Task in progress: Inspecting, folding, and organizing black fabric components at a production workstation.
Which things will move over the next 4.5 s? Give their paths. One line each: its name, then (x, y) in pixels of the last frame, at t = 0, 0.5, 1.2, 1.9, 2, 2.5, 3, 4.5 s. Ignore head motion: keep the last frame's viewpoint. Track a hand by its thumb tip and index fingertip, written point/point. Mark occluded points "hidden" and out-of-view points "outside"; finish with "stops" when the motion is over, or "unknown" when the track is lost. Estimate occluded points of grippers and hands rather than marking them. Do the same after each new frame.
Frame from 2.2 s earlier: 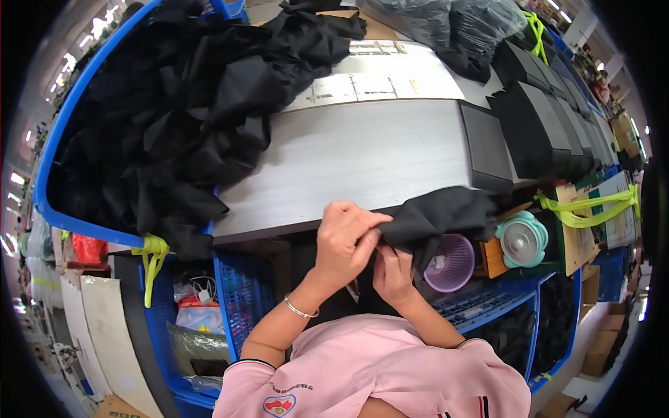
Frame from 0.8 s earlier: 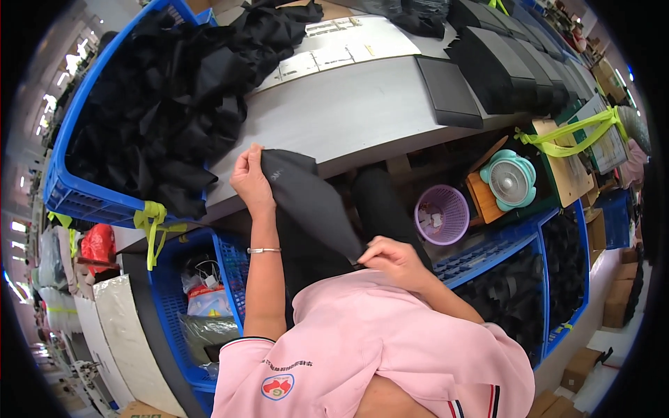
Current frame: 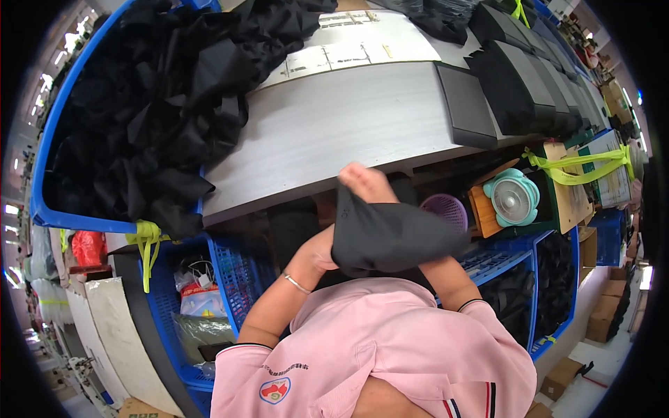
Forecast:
black fabric pouch with loop: (389, 235) (340, 253) (297, 252) (326, 233) (330, 234) (322, 131) (334, 122) (342, 129)
left hand: (367, 235)/(384, 222) (417, 169)/(417, 158) (288, 167)/(302, 153) (355, 241)/(355, 222) (348, 240)/(350, 223) (292, 176)/(304, 166) (292, 124)/(302, 124) (353, 151)/(359, 154)
right hand: (340, 181)/(341, 185) (327, 254)/(325, 254) (369, 236)/(367, 236) (378, 205)/(382, 180) (377, 202)/(376, 182) (391, 107)/(391, 109) (355, 160)/(363, 147) (379, 170)/(376, 149)

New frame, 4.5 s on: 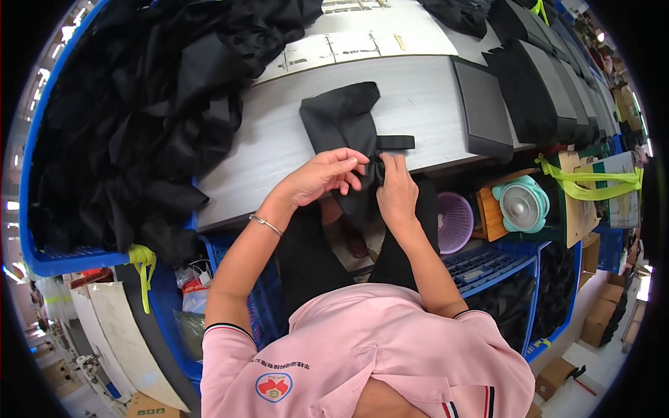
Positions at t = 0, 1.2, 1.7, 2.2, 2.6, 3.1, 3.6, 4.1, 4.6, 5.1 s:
black fabric pouch with loop: (347, 136) (375, 122) (345, 123) (345, 123) (345, 123) (345, 123) (345, 115) (325, 156) (394, 148) (405, 159)
dark gray stiffener panel: (482, 107) (482, 107) (482, 107) (490, 92) (339, 201) (374, 236) (387, 195) hidden hidden hidden
left hand: (359, 162)/(366, 164) (331, 155)/(328, 146) (338, 164)/(325, 142) (383, 206)/(374, 168) (345, 235)/(365, 189) (385, 230)/(389, 213) (336, 178)/(342, 149) (355, 216)/(390, 187) (373, 239)/(354, 193) (377, 232)/(390, 195)
right hand: (387, 179)/(384, 156) (403, 154)/(403, 137) (459, 112)/(474, 103) (481, 158)/(482, 149) (385, 261)/(379, 261) (390, 256)/(393, 233) (407, 239)/(408, 208) (375, 220)/(376, 216) (412, 169)/(402, 154) (419, 181)/(399, 170)

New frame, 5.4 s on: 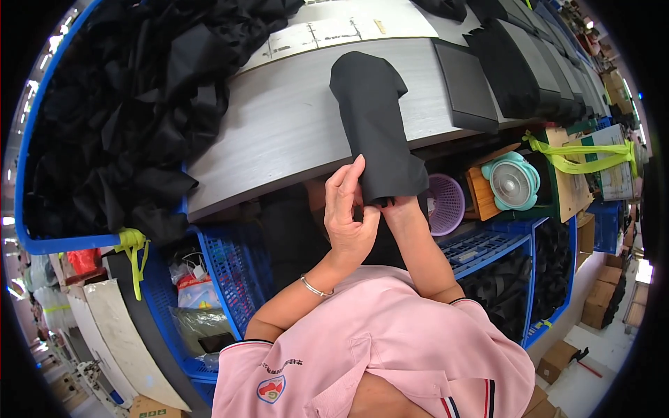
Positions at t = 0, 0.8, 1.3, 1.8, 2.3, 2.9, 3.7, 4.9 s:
black fabric pouch with loop: (376, 127) (368, 121) (351, 114) (356, 131) (361, 187) (374, 174) hidden hidden
left hand: (363, 202)/(358, 159) (339, 190)/(345, 184) (356, 193)/(361, 194) (318, 210)/(320, 201) (328, 195)/(337, 188) (339, 178)/(354, 173) (338, 231)/(341, 227) (269, 154)/(240, 123)
right hand: (393, 152)/(372, 145) (347, 172)/(351, 163) (330, 169)/(336, 154) (340, 196)/(345, 182) (402, 189)/(405, 178) (423, 239)/(438, 204) (446, 372)/(446, 372) (260, 153)/(261, 145)

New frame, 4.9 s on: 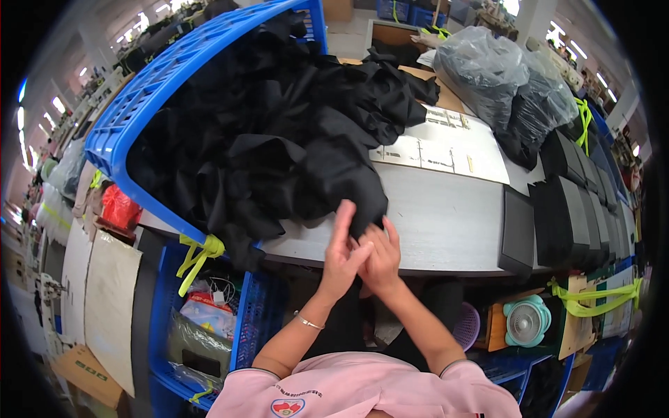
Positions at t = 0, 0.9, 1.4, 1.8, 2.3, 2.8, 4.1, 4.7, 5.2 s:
black fabric pouch: (345, 183) (434, 252) (422, 272) (429, 287) (443, 327) (453, 271) (388, 304) (388, 345) (374, 254)
crumpled black fabric piece: hidden hidden hidden hidden hidden hidden hidden (284, 269) (308, 236)
left hand: (368, 246)/(355, 210) (434, 312)/(437, 309) (429, 332)/(434, 330) (431, 349)/(433, 348) (429, 311)/(433, 277) (419, 323)/(427, 316) (388, 252)/(389, 262) (390, 326)/(403, 323) (348, 244)/(360, 237)
right hand: (358, 241)/(363, 235) (416, 284)/(409, 275) (407, 278)/(397, 266) (415, 277)/(405, 262) (445, 275)/(435, 257) (457, 220)/(452, 216) (413, 294)/(400, 291) (339, 318)/(340, 322) (363, 294)/(353, 284)

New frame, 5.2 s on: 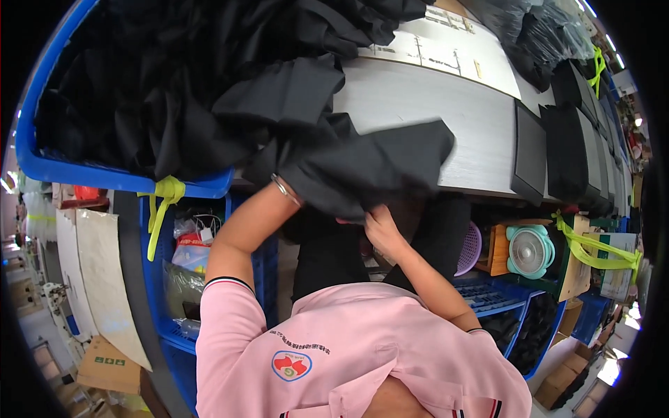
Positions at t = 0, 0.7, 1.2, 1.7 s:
black fabric pouch: (371, 167) (354, 107) (383, 178) (438, 227)
crumpled black fabric piece: (287, 152) (309, 144) (330, 137) (330, 137)
left hand: (338, 157)/(352, 147) (368, 102)/(380, 81) (420, 195)/(439, 159) (419, 257)/(424, 234)
right hand: (360, 214)/(347, 203) (420, 156)/(422, 139) (428, 177)/(429, 165) (485, 168)/(490, 176)

